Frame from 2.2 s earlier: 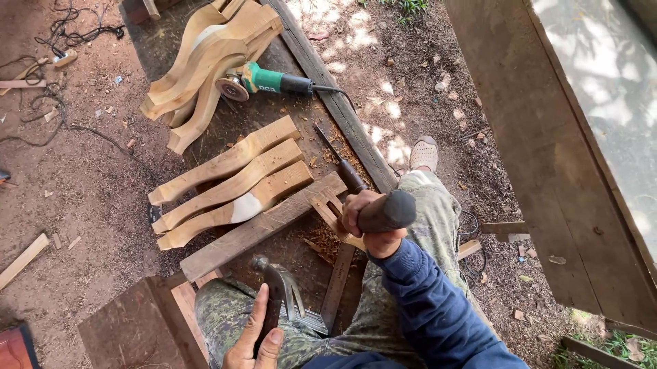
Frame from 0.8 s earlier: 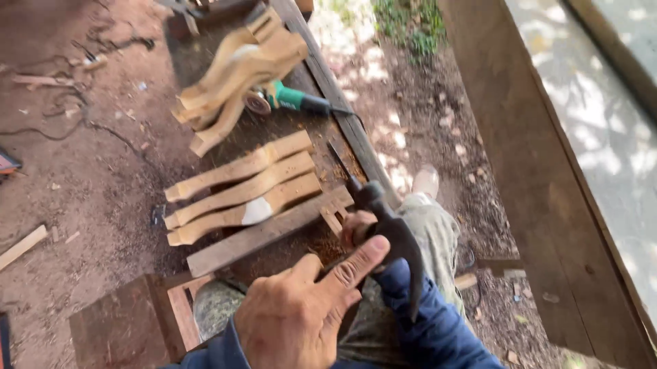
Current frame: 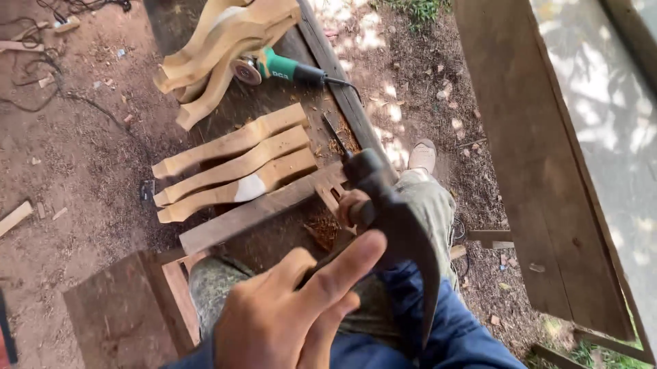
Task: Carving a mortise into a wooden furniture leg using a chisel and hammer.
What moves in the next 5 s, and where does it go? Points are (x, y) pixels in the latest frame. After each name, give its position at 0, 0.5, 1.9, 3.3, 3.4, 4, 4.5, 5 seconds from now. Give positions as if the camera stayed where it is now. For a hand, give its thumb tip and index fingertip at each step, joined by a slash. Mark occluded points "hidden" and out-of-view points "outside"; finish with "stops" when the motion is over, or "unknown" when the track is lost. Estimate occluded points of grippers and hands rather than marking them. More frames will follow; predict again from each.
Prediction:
claw hammer with dark handle: (364, 238) (275, 299) hidden (284, 294) (283, 295) hidden hidden (286, 294)
wide chisel with red band: (358, 213) (411, 239) (322, 251) (354, 213) (354, 213) (353, 223) (351, 230) (353, 222)
left hand: (351, 303)/(369, 241) (276, 316)/(269, 288) (278, 304)/(276, 291) (288, 306)/(277, 280) (288, 305)/(277, 283) (286, 306)/(278, 306) (287, 307)/(280, 301) (291, 303)/(281, 281)
right hand: (424, 251)/(376, 235) (443, 261)/(392, 240) (287, 298)/(269, 283) (381, 227)/(327, 209) (381, 228)/(328, 210) (381, 238)/(327, 224) (379, 246)/(325, 231) (381, 235)/(327, 218)

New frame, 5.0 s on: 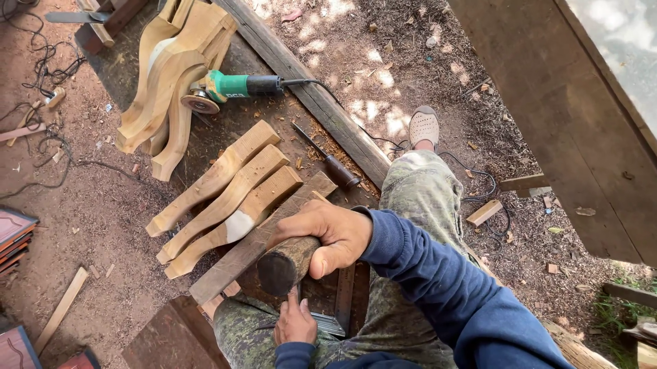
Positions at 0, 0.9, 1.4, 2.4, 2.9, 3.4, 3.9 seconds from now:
claw hammer with dark handle: (298, 293) (295, 302) (295, 298) (298, 280) (251, 320) (300, 319) (317, 305)
wide chisel with red band: (296, 256) (299, 260) (304, 261) (300, 282) (298, 292) (347, 268) (334, 267)
right hand: (322, 274)/(272, 253) (330, 281)/(283, 260) (329, 282)/(285, 258) (311, 260)/(295, 248) (312, 334)/(291, 293) (330, 306)/(335, 279) (327, 301)/(334, 270)

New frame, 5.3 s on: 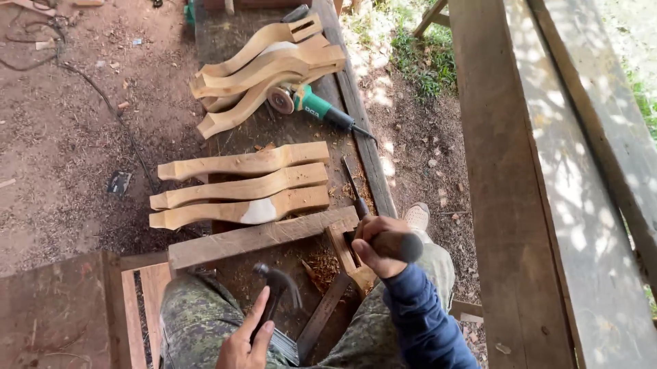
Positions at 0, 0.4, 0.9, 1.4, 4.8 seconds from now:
wide chisel with red band: (382, 242) (388, 255) (406, 298) (302, 207) (362, 192)
curved wooden leg with mortise: (356, 269) (356, 269) (356, 269) (356, 269) (340, 222)
left hand: (268, 322)/(264, 290) (273, 317)/(269, 287) (285, 314)/(276, 289) (303, 267)/(289, 251) (278, 305)/(276, 280)
right hand: (356, 245)/(370, 242) (362, 251)/(375, 248) (359, 291)/(371, 280) (349, 229)/(345, 219) (399, 202)/(360, 187)

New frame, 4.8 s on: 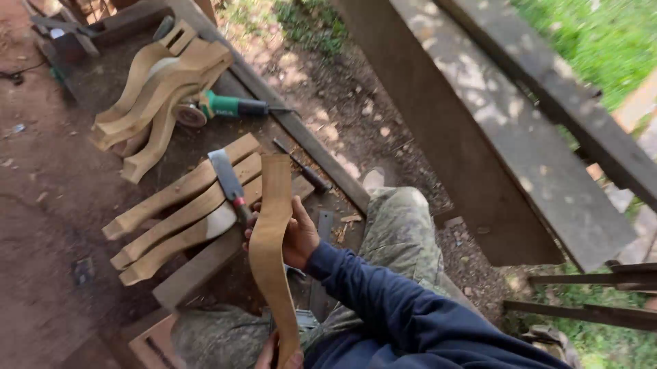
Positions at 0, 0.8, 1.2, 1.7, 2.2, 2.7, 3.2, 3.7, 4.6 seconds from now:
curved wooden leg with mortise: (269, 251) (302, 222) (292, 231) (296, 254) (348, 217) (359, 212) (358, 213) (349, 207) (317, 224)
narrow chisel with dark handle: (303, 168) (303, 168) (303, 168) (303, 168) (289, 200) (272, 200) (263, 201) (260, 253) (282, 251)
left hand: (292, 346)/(280, 326) (284, 296)/(273, 279) (278, 306)/(268, 289) (286, 346)/(298, 332) (312, 231)/(304, 209) (299, 222)/(297, 216) (294, 210)/(282, 207) (266, 264)/(248, 241) (274, 300)/(278, 256)
right hand: (296, 201)/(256, 216) (304, 230)/(267, 241) (305, 234)/(269, 239) (294, 241)/(268, 252) (335, 215)/(323, 216) (337, 226)/(322, 215) (335, 230)/(321, 214) (330, 233)/(316, 222) (302, 244)/(303, 213)

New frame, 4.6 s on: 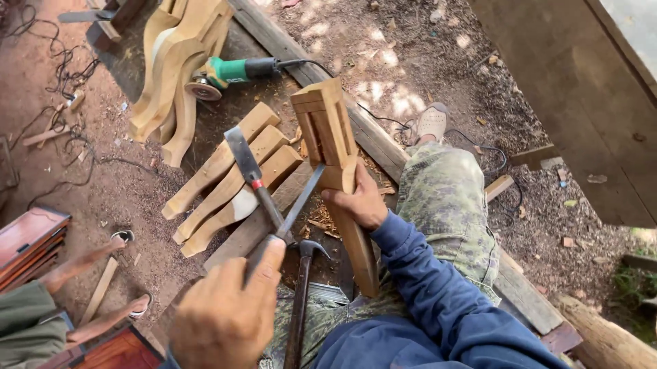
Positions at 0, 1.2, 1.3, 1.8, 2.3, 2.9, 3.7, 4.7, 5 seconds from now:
curved wooden leg with mortise: (340, 187) (336, 194) (338, 192) (342, 181) (343, 186) (342, 186) (346, 186) (344, 156) (341, 182)
narrow chisel with dark handle: (283, 230) (117, 276) (150, 256) (272, 226) (267, 228) (266, 266) (276, 248) (204, 237) (243, 262)
left hand: (271, 280)/(278, 234) (258, 237)/(261, 205) (273, 229)/(272, 210) (344, 245)/(329, 204) (326, 247)/(320, 207) (331, 278)/(327, 240) (350, 261)/(330, 219) (316, 226)/(303, 229) (329, 262)/(319, 236)
right hand: (327, 196)/(335, 157) (327, 210)/(328, 178) (329, 207)/(334, 176) (333, 199)/(337, 170) (337, 203)/(330, 173) (339, 206)/(328, 173) (337, 202)/(339, 173) (334, 212)/(336, 184) (332, 205)/(328, 175)

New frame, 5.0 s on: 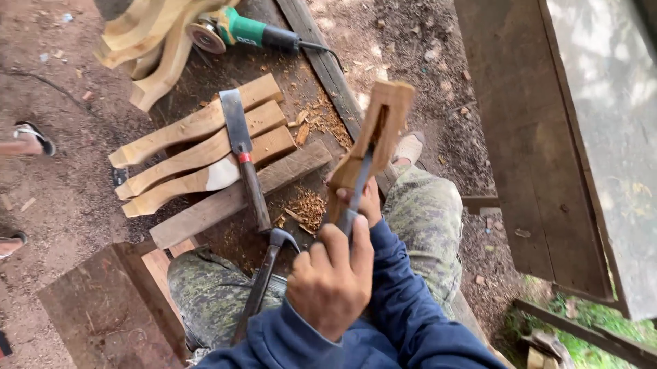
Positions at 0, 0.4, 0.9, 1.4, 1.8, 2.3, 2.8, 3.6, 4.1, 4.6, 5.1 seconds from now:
curved wooden leg with mortise: (354, 172) (356, 168) (352, 175) (350, 174) (359, 174) (360, 170) (350, 179) (347, 189) (352, 182) (360, 156) (360, 131)
narrow chisel with dark handle: (353, 205) (355, 188) (344, 212) (334, 199) (338, 194) (343, 201) (352, 213) (365, 216) (366, 206) (347, 173) (354, 144)
left hand: (353, 241)/(354, 212) (345, 228)/(358, 198) (347, 266)/(347, 213) (341, 226)/(317, 208) (338, 227)/(333, 200) (349, 230)/(331, 209) (337, 243)/(325, 241) (363, 232)/(351, 244) (348, 225)/(352, 228) (361, 205)/(348, 176) (349, 195)/(330, 173)
right hand: (340, 190)/(341, 162) (342, 189)/(347, 168) (340, 188)/(348, 156) (342, 191)/(350, 161) (341, 193)/(342, 166) (335, 195)/(339, 177) (351, 188)/(347, 182) (352, 250)/(347, 273) (372, 226)/(357, 228) (331, 189)/(336, 179) (333, 193)/(333, 194)

